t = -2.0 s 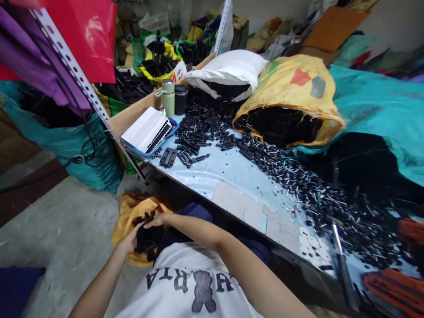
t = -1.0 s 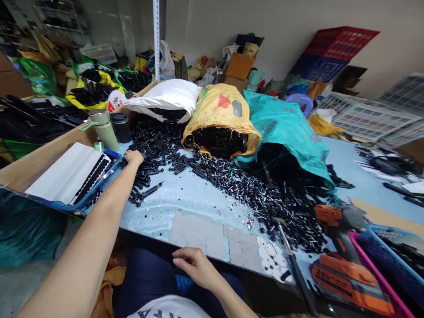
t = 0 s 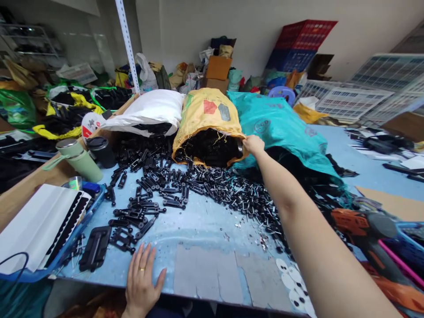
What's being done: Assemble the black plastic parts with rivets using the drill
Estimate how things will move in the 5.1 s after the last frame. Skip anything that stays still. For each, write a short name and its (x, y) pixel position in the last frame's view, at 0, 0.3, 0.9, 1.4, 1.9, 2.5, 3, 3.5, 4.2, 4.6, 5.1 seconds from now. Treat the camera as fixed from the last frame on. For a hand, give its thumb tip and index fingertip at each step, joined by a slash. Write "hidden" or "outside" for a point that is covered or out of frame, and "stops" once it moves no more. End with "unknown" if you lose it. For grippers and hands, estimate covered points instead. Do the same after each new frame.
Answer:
black plastic channel bar: hidden hidden hidden hidden (195, 181) (215, 246) (230, 276) (234, 285) (235, 275) (221, 276) (209, 267)
short black plastic link: hidden hidden hidden hidden hidden (147, 228) (170, 261) (215, 269) (228, 269) (209, 254) hidden
left hand: (163, 268)/(157, 249) (165, 269)/(154, 247) (164, 266)/(158, 247) (162, 268)/(156, 252) (162, 269)/(156, 253) (147, 236)/(142, 232) (168, 261)/(168, 258) (216, 276)/(216, 252) (226, 273)/(228, 255) (218, 280)/(235, 278) (209, 273)/(217, 257)
right hand: (243, 140)/(244, 143) (241, 109)/(241, 118) (198, 142)/(204, 136) (204, 188)/(200, 181) (201, 184)/(197, 174) (210, 237)/(205, 233) (230, 275)/(225, 254) (231, 268)/(219, 247) (231, 284)/(229, 250) (276, 203)/(278, 193) (300, 193)/(303, 188)

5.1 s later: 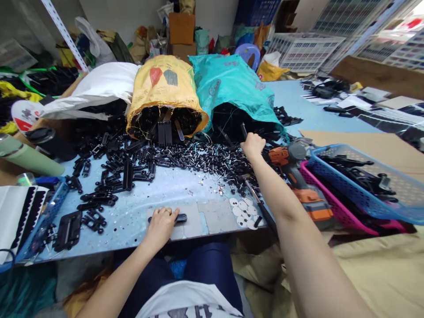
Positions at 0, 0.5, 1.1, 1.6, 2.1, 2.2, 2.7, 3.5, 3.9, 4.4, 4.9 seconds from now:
black plastic channel bar: (174, 218) (170, 226) (169, 223) (168, 225) (173, 217) (182, 213) (182, 213) (183, 214) (182, 213) (191, 227) (194, 218)
short black plastic link: hidden hidden hidden hidden hidden (174, 227) (174, 227) (174, 227) (175, 227) (185, 234) hidden
long black plastic lever: (244, 132) (191, 215) (194, 237) (190, 234) (195, 223) (201, 221) (211, 222) (211, 222) (201, 221) (204, 232) (198, 221)
left hand: (173, 222)/(180, 209) (176, 206)/(173, 202) (190, 244)/(187, 217) (187, 241)/(184, 224) (192, 224)/(190, 207) (191, 194)/(191, 184) (183, 169)/(185, 168) (160, 215)/(167, 217) (166, 218)/(169, 210) (190, 226)/(182, 223) (188, 216)/(186, 201)
right hand: (245, 144)/(248, 139) (188, 247)/(183, 239) (196, 244)/(202, 235) (195, 237)/(201, 231) (198, 226)/(205, 219) (202, 225)/(208, 218) (205, 177)/(202, 174) (200, 210)/(200, 208) (198, 214)/(197, 211) (208, 236)/(220, 226) (176, 187)/(170, 181)

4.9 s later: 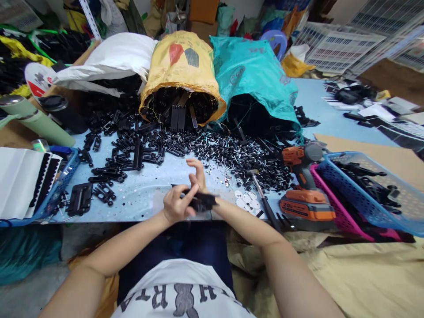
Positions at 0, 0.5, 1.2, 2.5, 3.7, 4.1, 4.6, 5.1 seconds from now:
black plastic channel bar: (201, 202) (176, 163) stops
long black plastic lever: (206, 206) (177, 167) hidden hidden hidden hidden hidden hidden
black plastic channel bar: hidden (192, 114) (200, 193) (193, 202) (179, 199) stops
short black plastic link: hidden hidden (170, 196) (185, 191) hidden hidden (175, 213) hidden
long black plastic lever: hidden hidden hidden hidden (213, 198) (201, 213) (198, 209) (198, 209)
left hand: (197, 200)/(195, 186) (166, 158)/(165, 149) (167, 201)/(167, 193) (182, 195)/(186, 183) (188, 204)/(192, 194) (193, 204)/(195, 196) (187, 195)/(189, 191) (195, 218)/(190, 196)
right hand: (189, 171)/(183, 165) (192, 123)/(195, 118) (204, 195)/(210, 177) (191, 197)/(187, 181) (218, 195)/(212, 188) (209, 215)/(211, 208) (207, 214)/(211, 210) (201, 213)/(206, 209)

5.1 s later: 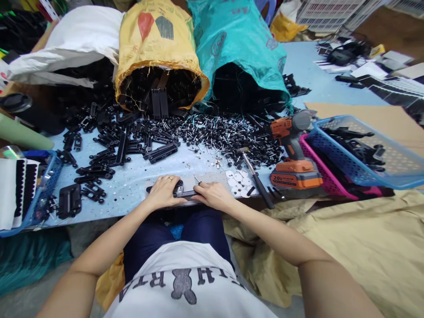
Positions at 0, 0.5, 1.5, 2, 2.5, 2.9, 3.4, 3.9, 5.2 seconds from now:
black plastic channel bar: (166, 186) (165, 190) (168, 187) (169, 189) (178, 188) (192, 243) (167, 161) (161, 161) (161, 161)
short black plastic link: hidden hidden (161, 199) (161, 200) (169, 197) (177, 244) hidden hidden hidden
long black plastic lever: (188, 193) (189, 194) (190, 194) (186, 196) (189, 196) (206, 249) (170, 164) hidden hidden
black plastic channel bar: hidden hidden hidden hidden hidden hidden hidden (178, 141) (187, 186)
left hand: (187, 202)/(181, 182) (186, 202)/(178, 190) (147, 186)/(148, 181) (153, 191)/(157, 186) (175, 197)/(176, 184) (160, 235)/(180, 233) (176, 169)/(173, 157) (76, 142)/(75, 142) (173, 183)/(175, 171)
right hand: (193, 197)/(198, 192) (193, 196)/(200, 191) (192, 180)/(189, 181) (186, 186)/(185, 189) (188, 198)/(190, 184) (197, 219)/(191, 227) (176, 119)/(177, 112) (188, 145)/(189, 143) (182, 177)/(176, 166)

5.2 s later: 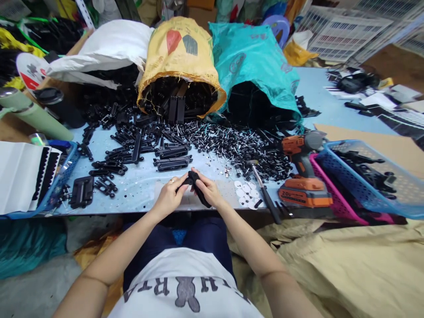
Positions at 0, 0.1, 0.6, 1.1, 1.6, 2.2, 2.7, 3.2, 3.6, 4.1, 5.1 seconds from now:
black plastic channel bar: (199, 190) (201, 187) (192, 180) (185, 188) (190, 190) (182, 189) (181, 189) (180, 190) (180, 189) (180, 189) (194, 187)
short black plastic link: (186, 181) (188, 180) (188, 176) (178, 198) hidden hidden hidden hidden hidden hidden (188, 195)
long black plastic lever: hidden hidden hidden hidden (221, 117) (212, 196) (213, 198) (215, 194) (214, 192) (213, 189) (223, 195)
left hand: (186, 186)/(189, 175) (187, 186)/(191, 175) (184, 179)/(187, 167) (174, 191)/(162, 181) (188, 196)/(192, 184) (198, 193)/(198, 185) (203, 209)/(197, 189) (198, 202)/(194, 184) (197, 201)/(194, 185) (196, 196)/(192, 184) (177, 177)/(174, 178)
right hand: (196, 180)/(189, 170) (196, 184)/(191, 170) (189, 183)/(188, 166) (229, 118)/(226, 120) (231, 127)/(227, 127) (205, 202)/(207, 197) (205, 204)/(208, 200) (205, 198)/(206, 198) (206, 195)/(206, 195) (205, 190)/(206, 190) (219, 156)/(219, 152)

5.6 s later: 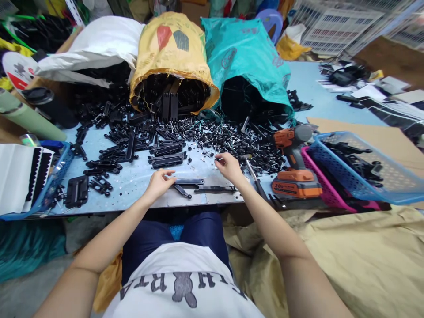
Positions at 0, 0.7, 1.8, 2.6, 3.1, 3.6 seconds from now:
black plastic channel bar: (188, 182) (189, 182) (200, 236) (167, 168) stops
short black plastic link: (182, 191) (182, 190) (187, 234) hidden hidden hidden
long black plastic lever: (215, 189) (215, 189) (217, 243) (169, 168) hidden hidden
black plastic channel bar: hidden hidden hidden (173, 103) (177, 123) (192, 191)
left hand: (177, 178)/(175, 174) (175, 179)/(174, 176) (181, 222)/(188, 227) (149, 154)/(146, 144) (120, 150)/(116, 146) (149, 171)/(154, 165)
right hand: (217, 162)/(214, 159) (206, 179)/(203, 179) (214, 231)/(209, 225) (171, 112)/(177, 101) (172, 116)/(174, 121) (196, 194)/(187, 193)

